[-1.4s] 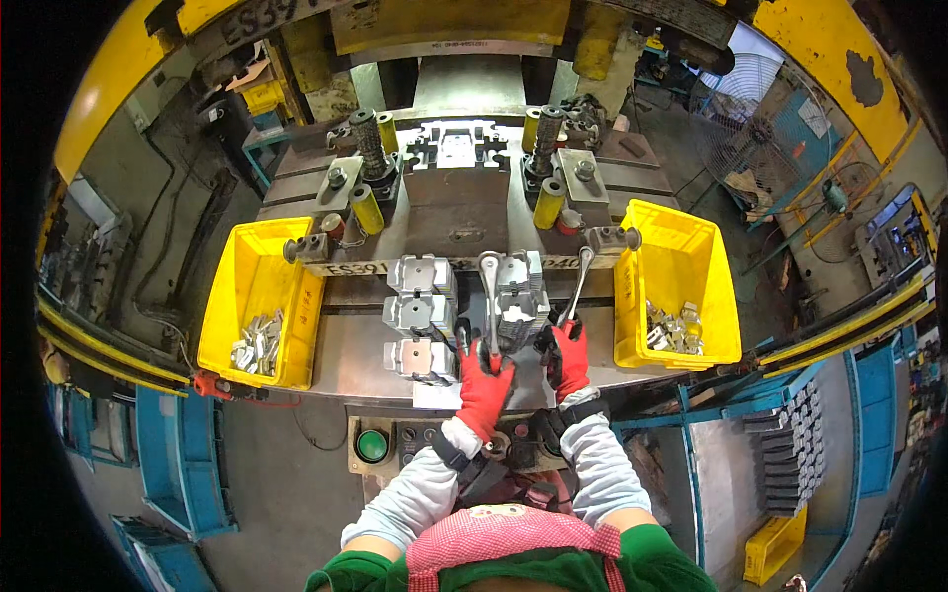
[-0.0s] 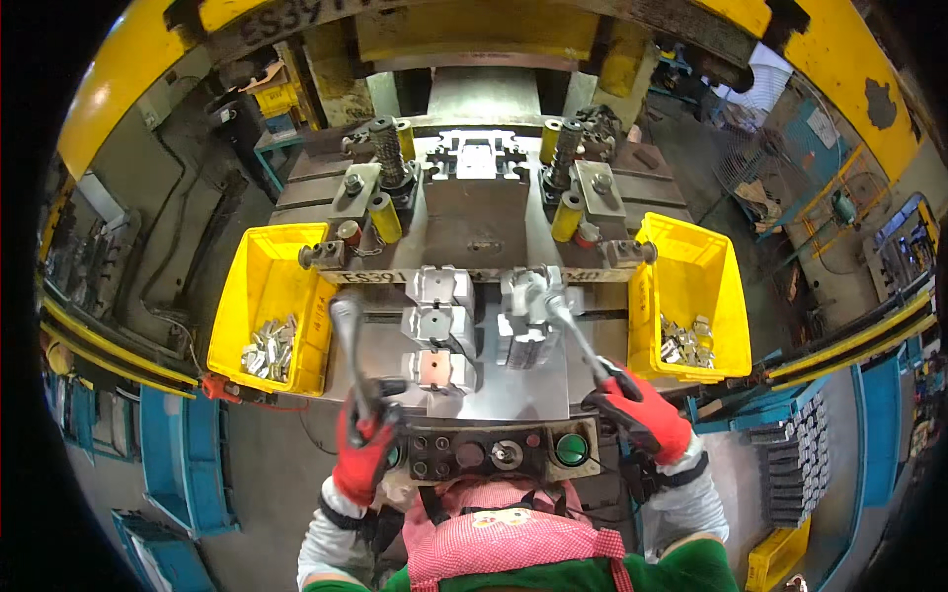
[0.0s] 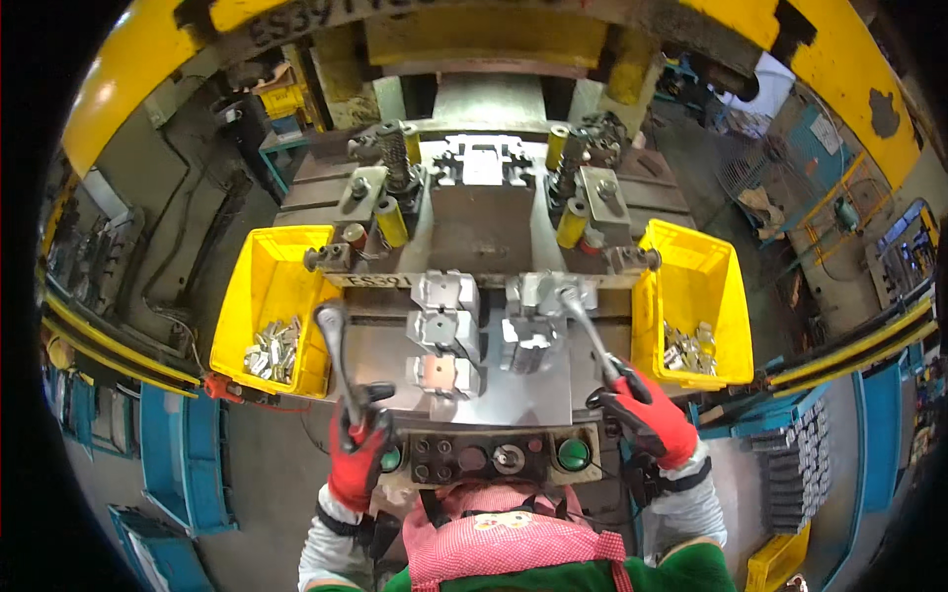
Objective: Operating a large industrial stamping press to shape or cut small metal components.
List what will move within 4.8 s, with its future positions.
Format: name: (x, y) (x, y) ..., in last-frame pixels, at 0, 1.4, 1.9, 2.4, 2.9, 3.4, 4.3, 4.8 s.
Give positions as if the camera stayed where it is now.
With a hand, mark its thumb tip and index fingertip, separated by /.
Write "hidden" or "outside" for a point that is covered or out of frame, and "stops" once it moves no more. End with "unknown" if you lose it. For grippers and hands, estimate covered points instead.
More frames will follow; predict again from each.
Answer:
metal pickup tool with red grip: (338, 363) (351, 437) (347, 434) (346, 433) (268, 434) (459, 175) (273, 347) (277, 381)
metal pickup tool with red grip: (592, 337) (592, 443) (598, 434) (602, 431) (733, 418) (507, 175) (557, 320) (504, 170)
stamped sheet metal blank: (552, 295) (483, 162) (483, 162) (483, 162) (483, 162) (488, 163) hidden hidden
stamped sheet metal blank: hidden (536, 291) (536, 291) (536, 291) (536, 291) (536, 291) (537, 292) (489, 157)
left hand: (385, 422)/(375, 395) (380, 454)/(365, 452) (383, 454)/(356, 453) (382, 451)/(356, 449) (302, 456)/(296, 452) (462, 191)/(456, 204) (286, 388)/(285, 394) (297, 425)/(294, 424)
right hand: (609, 392)/(604, 364) (595, 449)/(608, 445) (578, 452)/(602, 445) (577, 450)/(601, 446) (702, 426)/(707, 427) (508, 200)/(515, 194) (576, 369)/(587, 333) (501, 195)/(506, 195)

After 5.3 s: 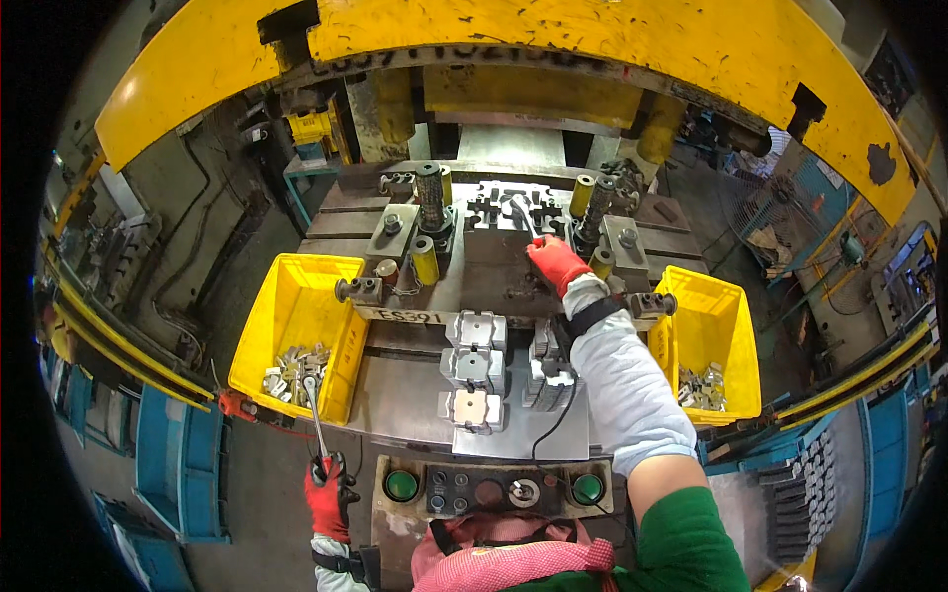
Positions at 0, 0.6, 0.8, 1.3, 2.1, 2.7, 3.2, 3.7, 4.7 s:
metal pickup tool with red grip: (317, 422) (366, 469) (361, 465) (357, 462) (362, 467) (491, 218) (354, 263) (302, 380) (358, 348)
metal pickup tool with red grip: (527, 221) (669, 471) (608, 468) (610, 468) (619, 469) (547, 213) (699, 299) (586, 359) (567, 266)
left hand: (334, 461)/(332, 462) (383, 485)/(374, 486) (395, 485)/(371, 480) (392, 484)/(362, 480) (373, 482)/(370, 489) (478, 251)/(478, 255) (348, 311)/(359, 304) (315, 427)/(313, 426) (379, 411)/(382, 398)
right hand: (524, 245)/(534, 245) (645, 480)/(667, 477) (593, 488)/(619, 478) (588, 488)/(613, 483) (608, 484)/(623, 482) (556, 252)/(560, 239) (686, 352)/(696, 328) (603, 406)/(611, 377) (585, 314)/(580, 294)

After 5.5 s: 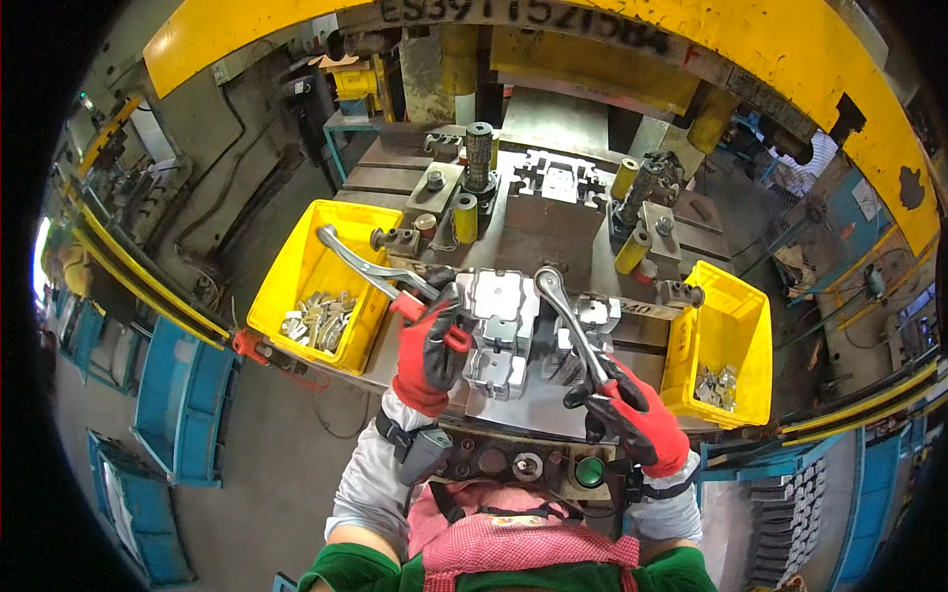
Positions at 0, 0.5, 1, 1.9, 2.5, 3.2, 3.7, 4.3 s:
metal pickup tool with red grip: (370, 272) (360, 293) (337, 309) (372, 429) (367, 415) (367, 412) (315, 425) (539, 185)
metal pickup tool with red grip: (573, 326) (519, 353) (586, 197) (667, 467) (616, 455) (617, 455) (694, 468) (581, 193)
stamped sheet metal blank: (499, 293) (500, 304) (559, 175) stops
left hand: (459, 316)/(450, 289) (447, 327)/(439, 314) (378, 369)/(378, 364) (389, 443)/(384, 445) (402, 443)/(365, 432) (400, 437)/(373, 432) (334, 440)/(338, 445) (540, 199)/(525, 221)
right hand: (605, 394)/(600, 361) (545, 426)/(557, 379) (588, 228)/(586, 223) (644, 475)/(657, 475) (590, 471)/(615, 467) (590, 469)/(614, 467) (668, 470)/(670, 472) (580, 217)/(586, 212)

